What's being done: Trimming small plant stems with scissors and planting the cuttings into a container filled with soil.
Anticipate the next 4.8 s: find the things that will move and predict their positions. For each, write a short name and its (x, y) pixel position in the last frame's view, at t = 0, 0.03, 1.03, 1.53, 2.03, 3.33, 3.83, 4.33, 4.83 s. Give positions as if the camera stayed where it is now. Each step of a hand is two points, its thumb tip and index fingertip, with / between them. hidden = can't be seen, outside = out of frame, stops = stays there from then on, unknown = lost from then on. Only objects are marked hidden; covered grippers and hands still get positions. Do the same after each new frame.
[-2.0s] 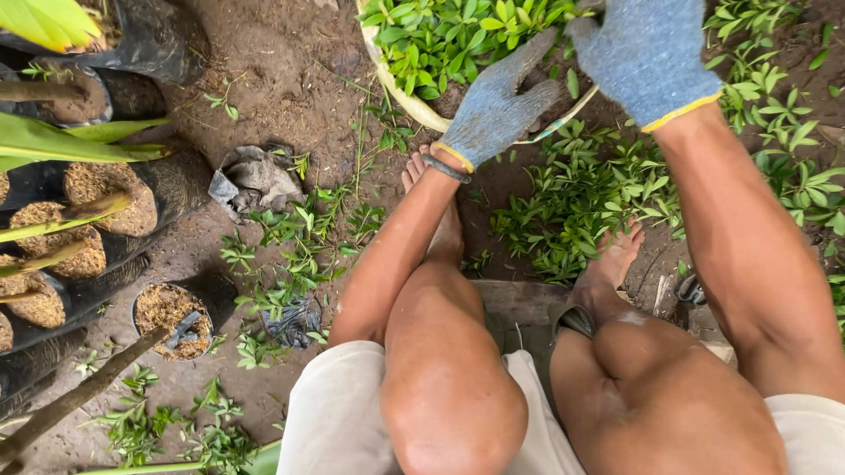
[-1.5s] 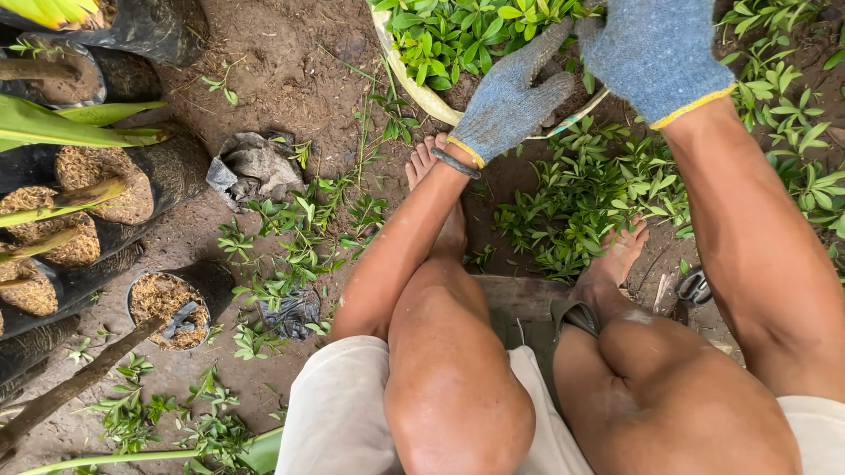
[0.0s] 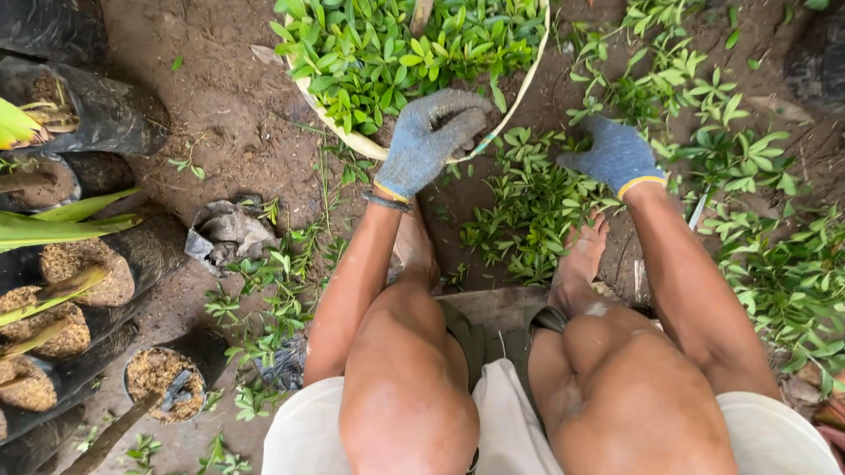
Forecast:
small green leafy cutting: hidden hidden hidden hidden hidden (545, 34) (496, 69) (482, 81) hidden
left hand: (476, 121)/(485, 109) (476, 119)/(486, 107) (487, 121)/(477, 67) (485, 121)/(474, 71) (482, 120)/(473, 68) (474, 118)/(479, 78) (481, 125)/(481, 63) (482, 121)/(482, 64) (474, 121)/(478, 75)

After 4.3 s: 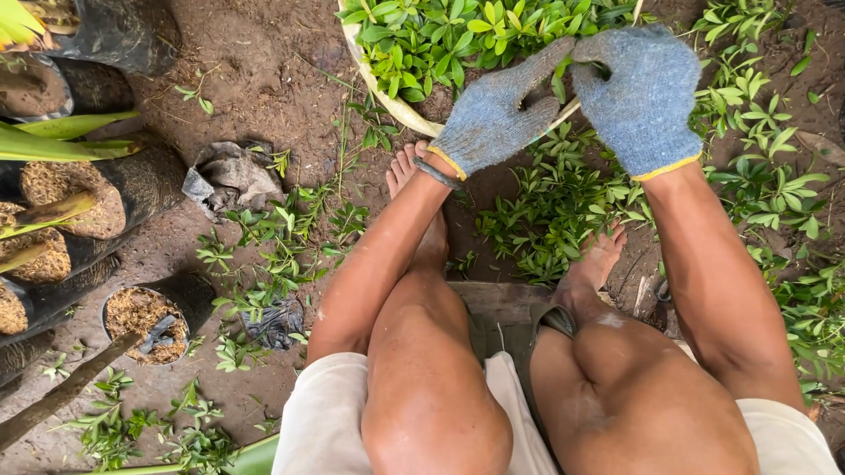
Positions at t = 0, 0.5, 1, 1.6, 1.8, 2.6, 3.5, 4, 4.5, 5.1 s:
small green leafy cutting: hidden hidden (636, 17) (636, 14) (601, 32) (579, 60) hidden hidden hidden hidden
left hand: (549, 107)/(567, 44) (546, 106)/(562, 56) (550, 99)/(569, 67) (552, 113)/(567, 42) (553, 114)/(567, 43) (558, 111)/(568, 49) (557, 113)/(572, 56) (552, 108)/(568, 50) (554, 106)/(573, 49) (573, 108)/(587, 60)
right hand: (585, 64)/(577, 51) outside (627, 23)/(636, 29) (621, 26)/outside (599, 44)/(604, 13) (599, 46)/(589, 12) (638, 39)/(642, 31) (607, 41)/(607, 29) (593, 125)/(628, 102) (632, 119)/(633, 102)

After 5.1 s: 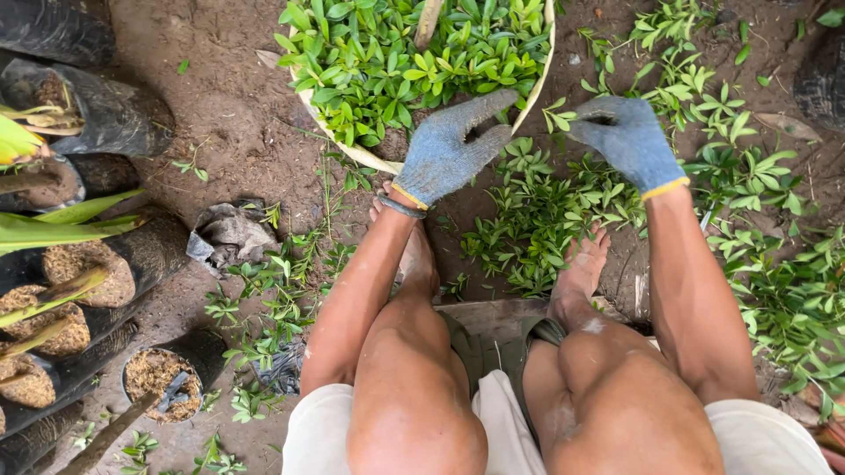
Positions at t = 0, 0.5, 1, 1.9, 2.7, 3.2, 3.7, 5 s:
pale green narrow-leaved cutting: (557, 117) (536, 114) (517, 89) hidden hidden hidden hidden hidden
small green leafy cutting: hidden hidden hidden hidden (547, 114) (522, 113) hidden (492, 71)
left hand: (506, 140)/(509, 97) (512, 140)/(513, 120) (507, 126)/(501, 91) (509, 125)/(502, 113) (505, 134)/(504, 108) (488, 122)/(495, 121) (491, 131)/(490, 112) (491, 134)/(484, 95)
right hand: (573, 136)/(572, 121) (547, 147)/(551, 97) (547, 73)/(553, 67) (567, 31)/(561, 12) (557, 130)/(552, 121) (534, 157)/(537, 93) (621, 17)/(618, 27) (510, 92)/(495, 36)

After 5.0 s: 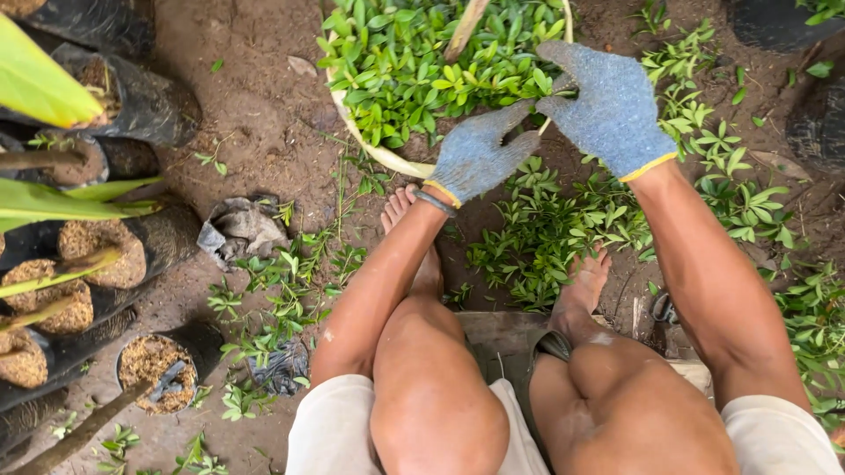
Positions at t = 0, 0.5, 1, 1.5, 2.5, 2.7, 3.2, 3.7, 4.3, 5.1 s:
left hand: (531, 142)/(526, 106) (529, 144)/(530, 91) (529, 146)/(532, 98) (526, 132)/(527, 101) (502, 139)/(507, 93) (505, 138)/(508, 92) (501, 136)/(508, 101) (505, 141)/(509, 123) (553, 178)/(551, 162) (537, 183)/(545, 173)
right hand: (553, 104)/(546, 50) (548, 108)/(531, 49) (554, 114)/(555, 49) (571, 208)/(568, 204) (538, 116)/(533, 81) (536, 116)/(529, 85) (547, 199)/(553, 179) (573, 188)/(574, 169) (544, 209)/(555, 163) (567, 188)/(577, 152)

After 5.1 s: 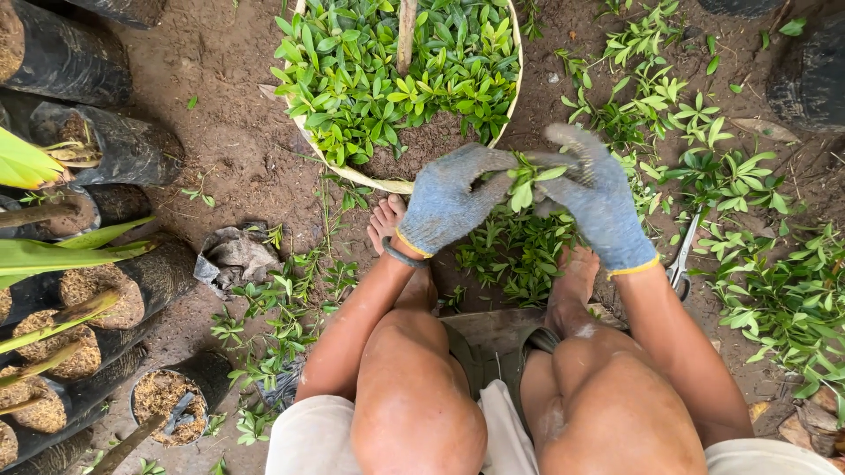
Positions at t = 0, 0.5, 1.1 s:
left hand: (507, 175)/(513, 164) (428, 110)/(441, 80) (456, 97)/(475, 18)
right hand: (539, 176)/(546, 139) (505, 218)/(505, 204) (510, 219)/(507, 203)

